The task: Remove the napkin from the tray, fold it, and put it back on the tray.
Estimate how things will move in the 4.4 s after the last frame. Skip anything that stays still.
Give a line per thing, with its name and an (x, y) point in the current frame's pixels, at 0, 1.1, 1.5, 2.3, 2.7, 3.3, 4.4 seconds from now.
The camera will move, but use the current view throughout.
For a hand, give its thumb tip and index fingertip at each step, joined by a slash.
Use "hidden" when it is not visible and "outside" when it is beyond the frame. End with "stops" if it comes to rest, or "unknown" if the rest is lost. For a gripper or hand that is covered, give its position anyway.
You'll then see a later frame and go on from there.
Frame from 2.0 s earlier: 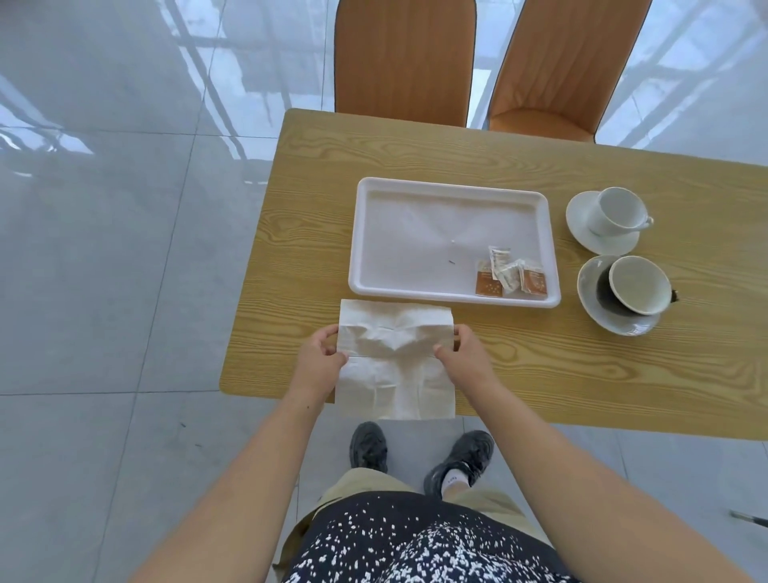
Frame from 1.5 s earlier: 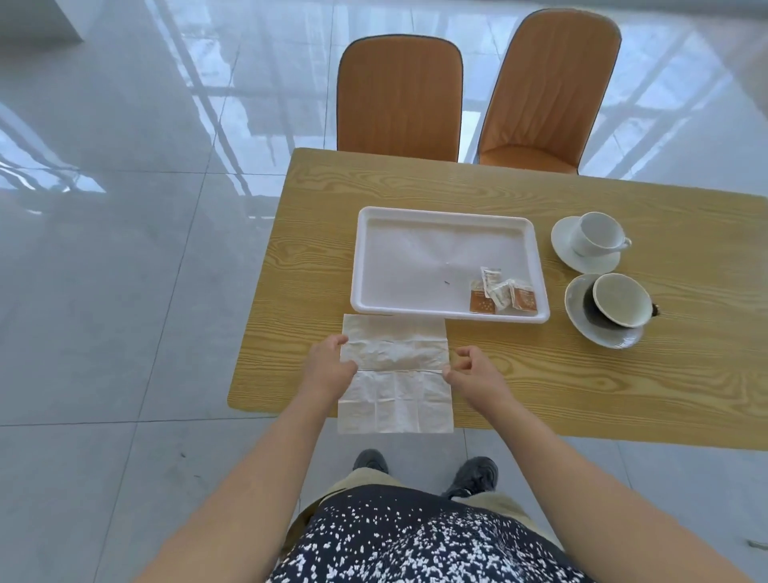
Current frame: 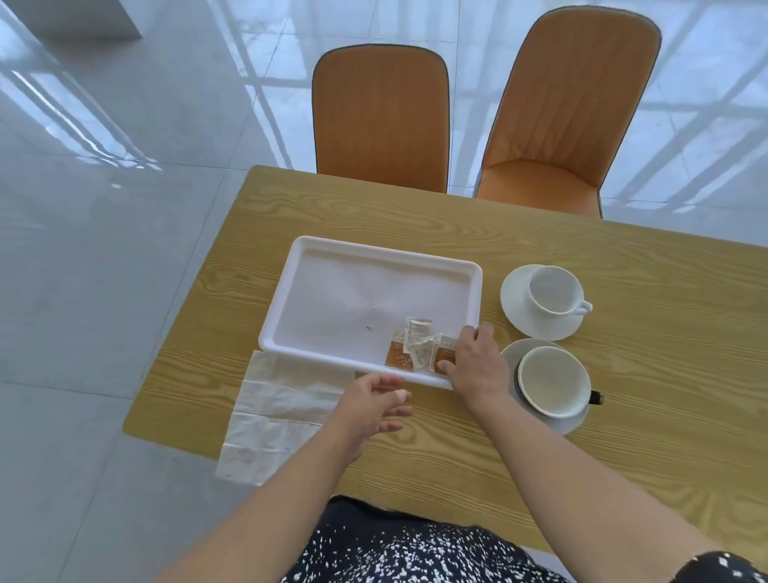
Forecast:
brown sugar packet: (444, 355) (403, 416) (391, 419) (381, 425) (387, 404) (399, 403) hidden
white sugar packet: hidden (435, 347) (435, 347) (444, 347) (443, 353) (411, 382) (347, 401)
left hand: (407, 394)/(403, 384) (402, 363)/(426, 387) (400, 388)/(418, 401) (398, 413)/(397, 413) (398, 411)/(410, 400) (398, 365)/(423, 372) (352, 401)/(368, 388)
right hand: (439, 362)/(465, 341) (406, 403)/(413, 404) (399, 394)/(420, 390) (449, 353)/(454, 334) (456, 350)/(458, 348) (423, 368)/(433, 370) (418, 341)/(423, 326)

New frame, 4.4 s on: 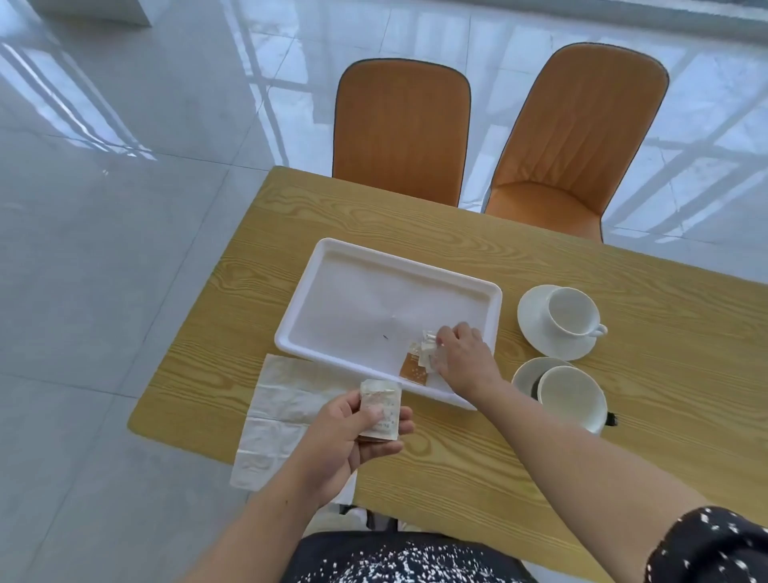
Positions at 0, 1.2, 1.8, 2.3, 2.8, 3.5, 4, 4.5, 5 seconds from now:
white sugar packet: (380, 410) (405, 418) hidden hidden hidden hidden hidden hidden hidden
white sugar packet: (432, 356) (431, 411) (405, 414) (356, 421) (348, 434) (403, 431) hidden hidden hidden
white sugar packet: (426, 343) (426, 343) (426, 343) (435, 347) (434, 348) (413, 396) (426, 421) (402, 416) (358, 417)
left hand: (381, 410)/(397, 397) (402, 381)/(431, 393) (409, 406)/(421, 398) (354, 409)/(366, 402) (343, 422)/(355, 414) (393, 383)/(421, 395) (416, 380)/(447, 402) (404, 404)/(419, 397) (354, 404)/(372, 397)
right hand: (436, 353)/(442, 338) (433, 412)/(442, 428) (409, 412)/(431, 419) (437, 347)/(446, 332) (437, 352)/(447, 336) (426, 378)/(432, 386) (432, 397)/(442, 405) (412, 391)/(425, 390) (414, 366)/(429, 342)

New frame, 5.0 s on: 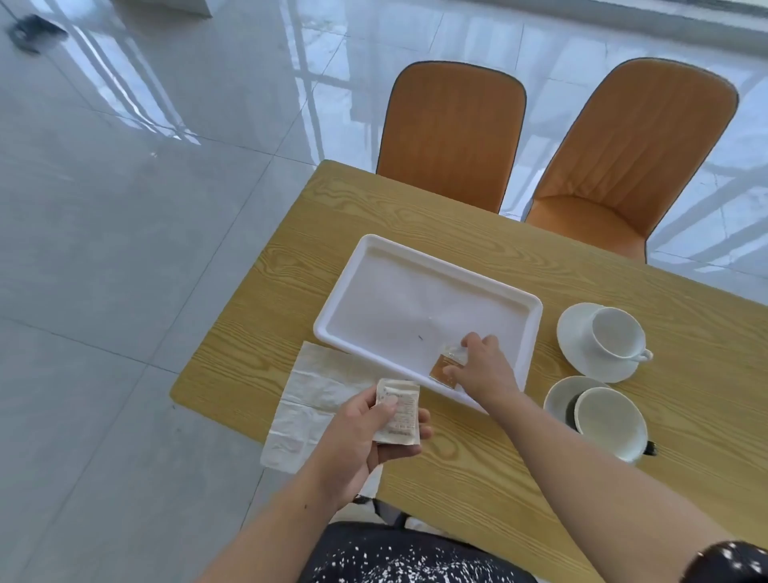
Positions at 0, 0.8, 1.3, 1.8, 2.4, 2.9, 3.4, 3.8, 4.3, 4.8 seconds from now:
brown sugar packet: (448, 367) (452, 353) (441, 411) (455, 415) (481, 457) (468, 462) (463, 465) (460, 464) (459, 470) (459, 470)
left hand: (395, 398)/(412, 394) (385, 392)/(404, 387) (428, 363)/(462, 390) (458, 385)/(478, 396) (483, 438)/(482, 450) (464, 453)/(465, 454) (457, 453)/(449, 448) (458, 451)/(450, 446) (514, 374)/(510, 370) (611, 327)/(562, 306)
right hand: (447, 369)/(464, 347) (456, 346)/(465, 340) (446, 398)/(457, 358) (462, 401)/(479, 391) (487, 452)/(481, 456) (473, 459)/(480, 462) (469, 462)/(484, 480) (468, 461)/(484, 478) (581, 400)/(578, 401) (656, 326)/(664, 328)

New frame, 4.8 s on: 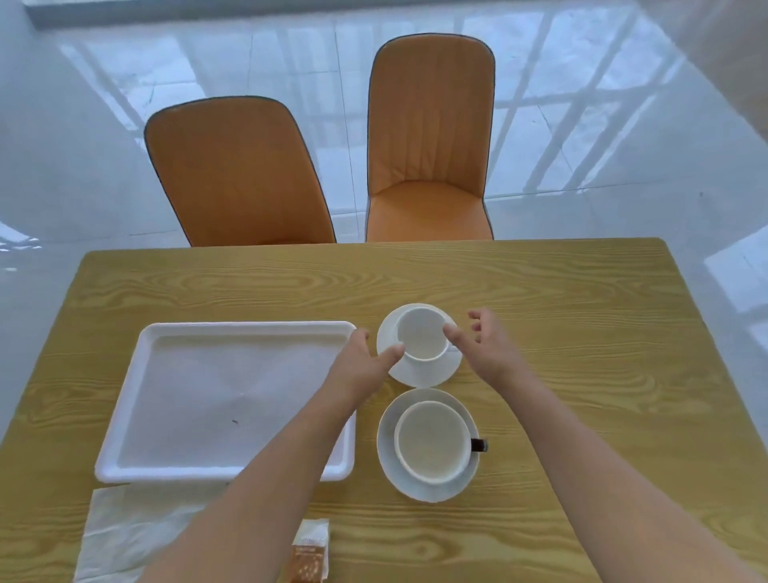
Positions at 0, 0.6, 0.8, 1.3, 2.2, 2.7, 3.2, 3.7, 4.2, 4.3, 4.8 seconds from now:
white cup and saucer: (421, 341) (422, 341) (422, 334) (344, 345) (169, 377) (179, 369) (186, 370) (188, 369) (184, 370) (173, 373) (177, 371)
left hand: (403, 341)/(368, 328) (404, 332)/(390, 335) (404, 331)/(400, 334) (315, 346)/(314, 340) (139, 376)/(112, 379) (151, 369)/(111, 389) (148, 365)/(133, 383) (145, 367)/(131, 365) (136, 377)/(127, 364) (127, 384)/(121, 364) (182, 410)/(185, 389)
right hand: (444, 322)/(467, 311) (439, 331)/(450, 338) (442, 322)/(452, 329) (365, 328)/(385, 333) (188, 365)/(216, 370) (193, 358)/(221, 367) (198, 360)/(225, 377) (196, 359)/(216, 367) (191, 364)/(239, 356) (184, 367)/(235, 354) (260, 404)/(275, 368)

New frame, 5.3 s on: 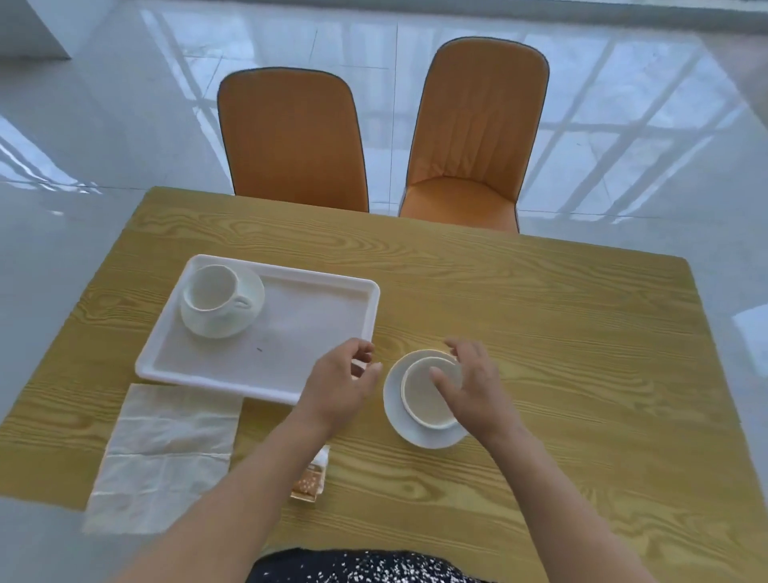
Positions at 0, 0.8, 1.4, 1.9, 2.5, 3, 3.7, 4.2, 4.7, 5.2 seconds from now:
black cup and grey saucer: (428, 396) (434, 398) (427, 395) (345, 343) (321, 309) stops
left hand: (378, 363)/(374, 350) (416, 396)/(403, 379) (405, 392)/(399, 380) (321, 337)/(313, 334) (297, 303)/(280, 321) (299, 306)/(289, 315) (279, 331)/(264, 318) (256, 425)/(245, 375) (159, 510)/(168, 455) (110, 533)/(109, 459)
right hand: (433, 369)/(445, 340) (458, 398)/(464, 389) (455, 394)/(462, 386) (373, 345)/(384, 346) (344, 309)/(358, 312) (342, 312)/(356, 320) (337, 330)/(371, 322) (300, 406)/(331, 369) (196, 505)/(230, 451) (182, 547)/(190, 468)

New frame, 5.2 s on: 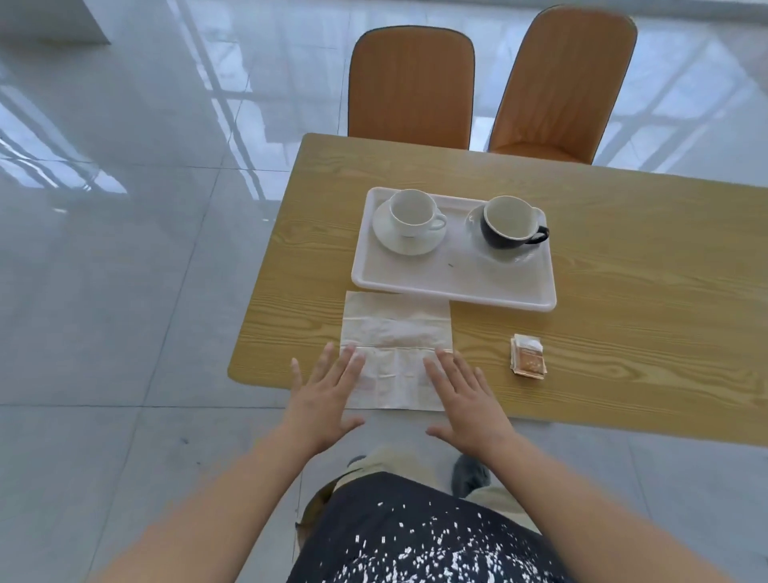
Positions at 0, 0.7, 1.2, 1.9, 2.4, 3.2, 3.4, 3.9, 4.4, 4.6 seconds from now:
left hand: (364, 412)/(358, 348) (343, 397)/(364, 372) (360, 365)/(362, 375) (355, 358)/(346, 370) (355, 357)/(342, 353) (394, 365)/(385, 340) (396, 367)/(385, 336) (398, 366)/(387, 324) (400, 361)/(384, 320) (399, 400)/(386, 361)
right hand: (427, 423)/(430, 354) (445, 405)/(429, 379) (453, 361)/(474, 381) (445, 335)/(452, 350) (445, 335)/(448, 347) (411, 354)/(417, 325) (407, 361)/(423, 325) (430, 358)/(454, 324) (435, 326)/(443, 315) (427, 334)/(442, 321)

